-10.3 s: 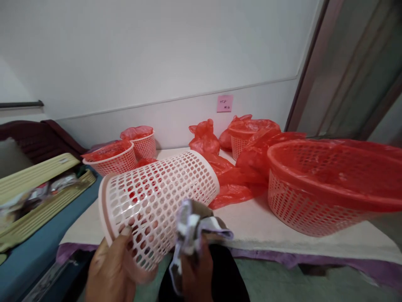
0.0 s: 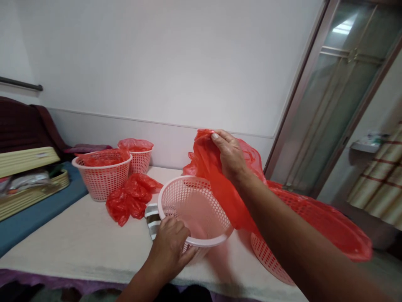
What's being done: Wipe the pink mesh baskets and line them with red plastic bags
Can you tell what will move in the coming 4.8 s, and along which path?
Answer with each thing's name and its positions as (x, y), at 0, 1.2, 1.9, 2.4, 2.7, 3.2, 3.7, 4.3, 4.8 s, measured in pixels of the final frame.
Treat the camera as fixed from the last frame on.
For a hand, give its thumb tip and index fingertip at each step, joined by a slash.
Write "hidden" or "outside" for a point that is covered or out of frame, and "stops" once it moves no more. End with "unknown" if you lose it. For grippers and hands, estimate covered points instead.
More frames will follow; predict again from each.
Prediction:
pink mesh basket: (195, 216) (187, 203) (196, 222) (187, 213) (185, 214) (202, 215) (201, 213) (196, 221) (202, 215)
red plastic bag: (223, 183) (238, 205) (226, 209) (224, 211) (220, 209) (240, 167) (238, 140) (215, 185) (198, 215)
left hand: (196, 245)/(189, 243) (189, 218)/(193, 216) (194, 224)/(192, 208) (197, 237)/(193, 220) (194, 241)/(185, 211) (198, 239)/(194, 219) (201, 237)/(196, 221) (201, 237)/(196, 222) (203, 244)/(198, 228)
right hand: (213, 134)/(210, 137) (188, 236)/(186, 230) (225, 215)/(221, 202) (207, 245)/(204, 233) (216, 230)/(218, 229) (243, 146)/(243, 141) (247, 104)/(248, 102) (222, 163)/(220, 163) (199, 207)/(201, 209)

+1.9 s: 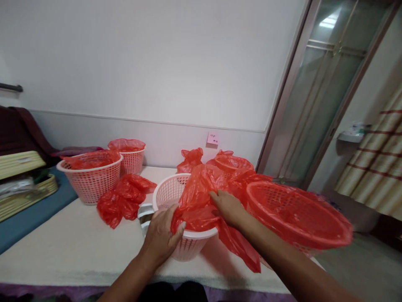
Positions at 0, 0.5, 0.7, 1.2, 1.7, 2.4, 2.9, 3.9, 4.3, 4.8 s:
pink mesh basket: (184, 220) (176, 212) (173, 212) (190, 213) (190, 211) (184, 219) (191, 212) (193, 223) (193, 219) (191, 215)
red plastic bag: (210, 206) (208, 208) (204, 206) (217, 163) (214, 135) (198, 181) (186, 213) (188, 200) stops
left hand: (182, 222)/(180, 206) (185, 235)/(182, 218) (182, 239)/(173, 209) (186, 236)/(182, 217) (189, 234)/(184, 219) (189, 234)/(184, 219) (191, 241)/(186, 226) (179, 225)/(176, 234) (178, 214)/(179, 222) (176, 215)/(176, 224)
right hand: (215, 211)/(211, 198) (195, 242)/(193, 230) (204, 227)/(206, 225) (226, 141)/(227, 136) (226, 98)/(225, 95) (209, 160)/(207, 160) (189, 205)/(191, 207) (215, 193)/(213, 193) (215, 189)/(214, 190) (220, 184)/(219, 183)

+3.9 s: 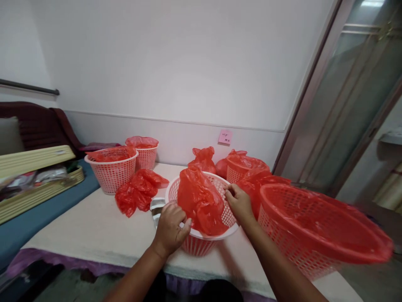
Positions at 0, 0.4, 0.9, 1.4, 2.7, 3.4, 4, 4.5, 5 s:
pink mesh basket: (202, 218) (202, 214) (200, 211) (201, 214) (198, 209) (195, 209) (196, 210) (194, 214) (199, 214)
red plastic bag: (201, 201) (201, 201) (201, 201) (201, 201) (201, 201) (186, 195) (187, 193) (193, 189) (196, 186)
left hand: (188, 218)/(185, 226) (188, 208)/(188, 215) (186, 209)/(186, 217) (183, 205)/(180, 213) (173, 209)/(172, 218) (174, 211)/(174, 219) (176, 212)/(183, 211) (174, 212)/(180, 213) (176, 194)/(182, 180)
right hand: (226, 191)/(224, 191) (226, 187)/(224, 188) (231, 183)/(230, 182) (231, 204)/(228, 203) (227, 198)/(228, 196) (191, 230)/(185, 218) (184, 220)/(180, 218) (213, 179)/(212, 183) (218, 204)/(218, 207)

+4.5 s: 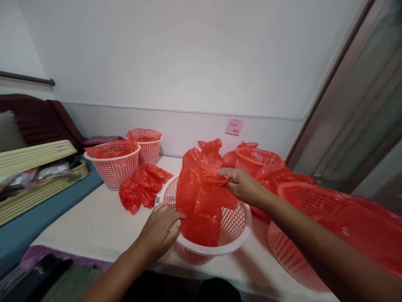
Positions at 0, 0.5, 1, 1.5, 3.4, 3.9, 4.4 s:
red plastic bag: (202, 197) (209, 198) (212, 205) (227, 205) hidden (227, 214) (221, 215)
left hand: (180, 221)/(187, 221) (181, 202)/(188, 185) (183, 220)/(182, 221) (212, 231)/(195, 232) unknown
right hand: (225, 183)/(225, 187) (235, 217)/(236, 224) (240, 230)/(236, 233) (256, 216)/(251, 222) unknown

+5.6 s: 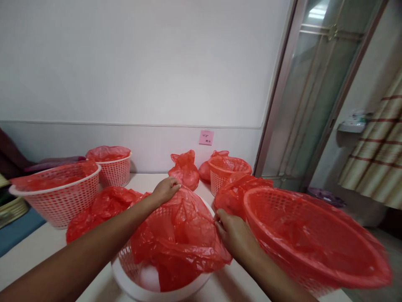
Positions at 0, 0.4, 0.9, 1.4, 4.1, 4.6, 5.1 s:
pink mesh basket: (166, 256) (162, 257) (163, 262) (159, 266) (184, 247) (184, 247) (175, 246)
red plastic bag: (179, 237) (179, 238) (183, 243) (185, 250) (186, 230) (190, 224) (182, 222)
left hand: (182, 187)/(180, 186) (179, 184)/(175, 185) (179, 184)/(176, 184) (183, 183)/(180, 184) (143, 192)/(145, 193) (135, 213)/(137, 209) (143, 203)/(145, 198)
right hand: (218, 220)/(217, 225) (218, 215)/(218, 219) (221, 217)/(222, 221) (201, 206)/(198, 205) (204, 197)/(204, 198) (206, 197)/(206, 200) (213, 197)/(212, 201)

